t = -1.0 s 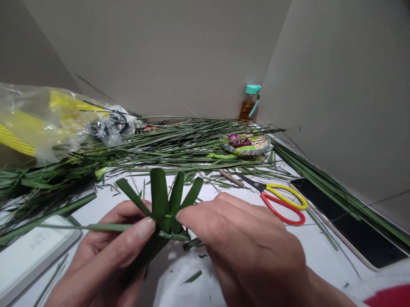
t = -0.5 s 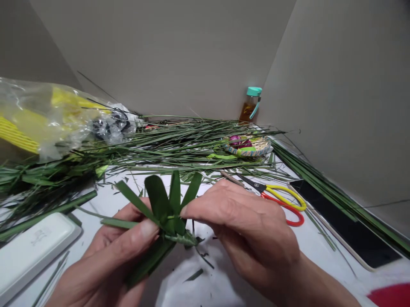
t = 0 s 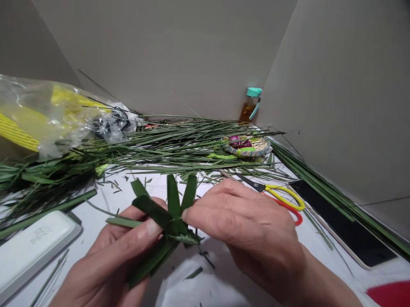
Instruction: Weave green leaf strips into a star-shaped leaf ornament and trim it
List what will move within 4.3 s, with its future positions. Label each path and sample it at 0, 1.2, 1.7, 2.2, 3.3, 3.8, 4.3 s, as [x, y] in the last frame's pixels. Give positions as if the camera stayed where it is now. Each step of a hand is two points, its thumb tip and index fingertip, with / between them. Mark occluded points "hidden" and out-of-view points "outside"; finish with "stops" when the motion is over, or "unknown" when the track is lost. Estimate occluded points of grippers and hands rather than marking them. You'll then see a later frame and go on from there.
woven green leaf ornament: [173, 227] [173, 226] [172, 230] [174, 233] [177, 231] [175, 233] [177, 235]
right hand: [208, 234]/[173, 233] [207, 221]/[190, 210] [211, 219]/[185, 214] [204, 216]/[186, 220] [203, 226]/[176, 232] [194, 240]/[179, 249] [189, 261]/[174, 253]

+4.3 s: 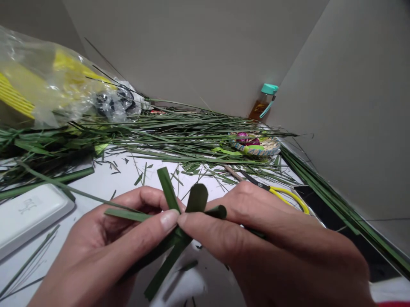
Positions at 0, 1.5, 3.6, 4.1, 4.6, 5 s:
woven green leaf ornament: [179, 225] [182, 223] [190, 229] [186, 221] [186, 221] [189, 224]
left hand: [178, 217]/[171, 213] [166, 210]/[166, 193] [189, 230]/[175, 207] [184, 228]/[171, 207] [181, 226]/[168, 201] [177, 212]/[167, 201]
right hand: [195, 257]/[177, 245] [213, 230]/[209, 260] [207, 222]/[190, 161] [224, 212]/[217, 209] [225, 210]/[214, 225] [227, 206]/[217, 224]

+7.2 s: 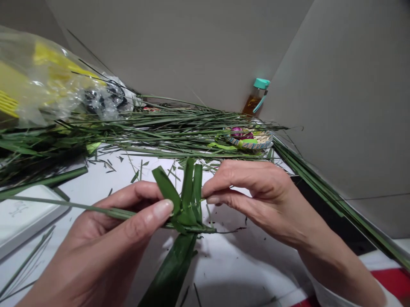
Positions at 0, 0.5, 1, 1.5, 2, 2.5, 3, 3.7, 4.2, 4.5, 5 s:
woven green leaf ornament: [186, 216] [180, 199] [165, 192] [191, 189] [276, 42] hidden hidden hidden hidden hidden hidden
left hand: [174, 204]/[166, 186] [176, 198]/[166, 175] [175, 192]/[168, 183] [202, 186]/[193, 150] [183, 84]/[183, 96] unknown
right hand: [206, 194]/[201, 199] [203, 189]/[211, 167] [218, 179]/[212, 165] [203, 192]/[204, 188] [302, 23]/[288, 73] unknown

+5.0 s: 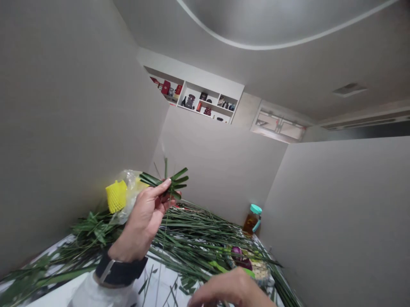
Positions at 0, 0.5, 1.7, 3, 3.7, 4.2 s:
woven green leaf ornament: [170, 186] [240, 240] [249, 263] [249, 275] [257, 293] [255, 292]
left hand: [167, 175]/[168, 173] [253, 237]/[248, 244] [264, 259]/[256, 255] [266, 270]/[263, 266] [279, 299]/[271, 287] [270, 292]/[266, 285]
right hand: outside [260, 225]/[248, 233] [280, 227]/[280, 240] [309, 225]/[312, 231] [287, 232]/[275, 225] [283, 256]/[268, 225]

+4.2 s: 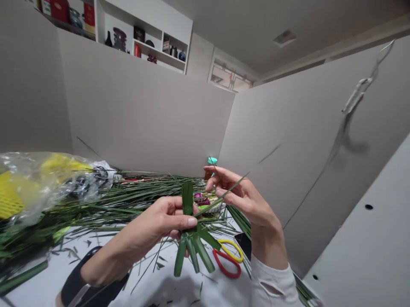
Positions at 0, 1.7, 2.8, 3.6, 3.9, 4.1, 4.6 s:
woven green leaf ornament: [190, 227] [205, 175] [155, 186] [178, 200] stops
left hand: [203, 221]/[202, 216] [194, 220]/[183, 205] [162, 179]/[162, 173] [185, 197]/[180, 192] [184, 197]/[179, 192] [185, 197]/[182, 194] unknown
right hand: [215, 190]/[204, 168] [245, 157]/[241, 157] [193, 176]/[180, 174] [185, 182]/[191, 191] [182, 181]/[187, 180] [183, 183]/[191, 184] [182, 182]/[189, 180]

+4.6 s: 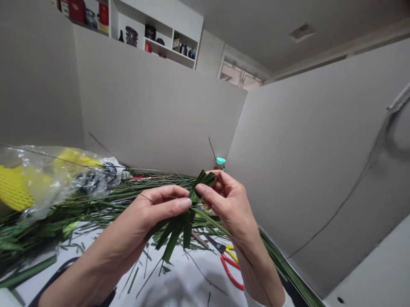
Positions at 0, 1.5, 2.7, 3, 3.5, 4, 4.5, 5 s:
woven green leaf ornament: [191, 207] [188, 201] [192, 205] [189, 203] [187, 201] [192, 205] [181, 199] [177, 196]
right hand: [194, 185]/[202, 183] [194, 185]/[205, 197] [191, 188]/[194, 190] [203, 171]/[199, 175] [190, 183]/[196, 181] [193, 180]/[203, 194] [254, 158]/[243, 160] [202, 184]/[185, 207]

